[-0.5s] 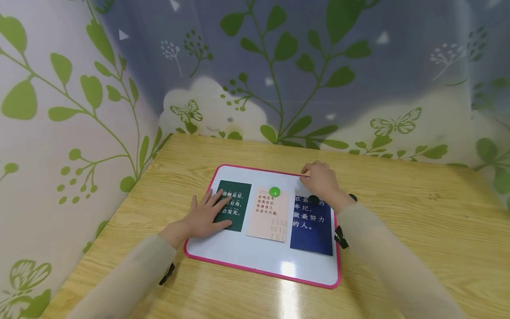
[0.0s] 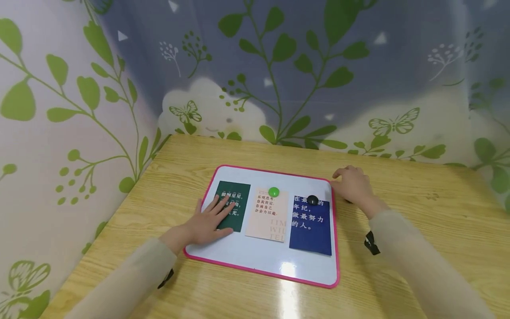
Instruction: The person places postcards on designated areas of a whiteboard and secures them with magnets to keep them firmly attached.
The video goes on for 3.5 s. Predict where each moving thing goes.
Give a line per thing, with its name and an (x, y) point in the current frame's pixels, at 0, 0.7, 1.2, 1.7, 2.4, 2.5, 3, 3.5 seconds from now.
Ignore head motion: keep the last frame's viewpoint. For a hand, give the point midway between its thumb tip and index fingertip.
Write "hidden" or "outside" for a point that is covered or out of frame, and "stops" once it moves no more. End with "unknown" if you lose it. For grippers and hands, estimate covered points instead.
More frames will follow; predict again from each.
black round magnet: (350, 198) (350, 198) (345, 192) (310, 179) (249, 174) (245, 176) (237, 182) (235, 184)
right hand: (329, 179) (346, 197) (340, 191) (307, 180) (250, 175) (246, 176) (238, 181) (236, 184)

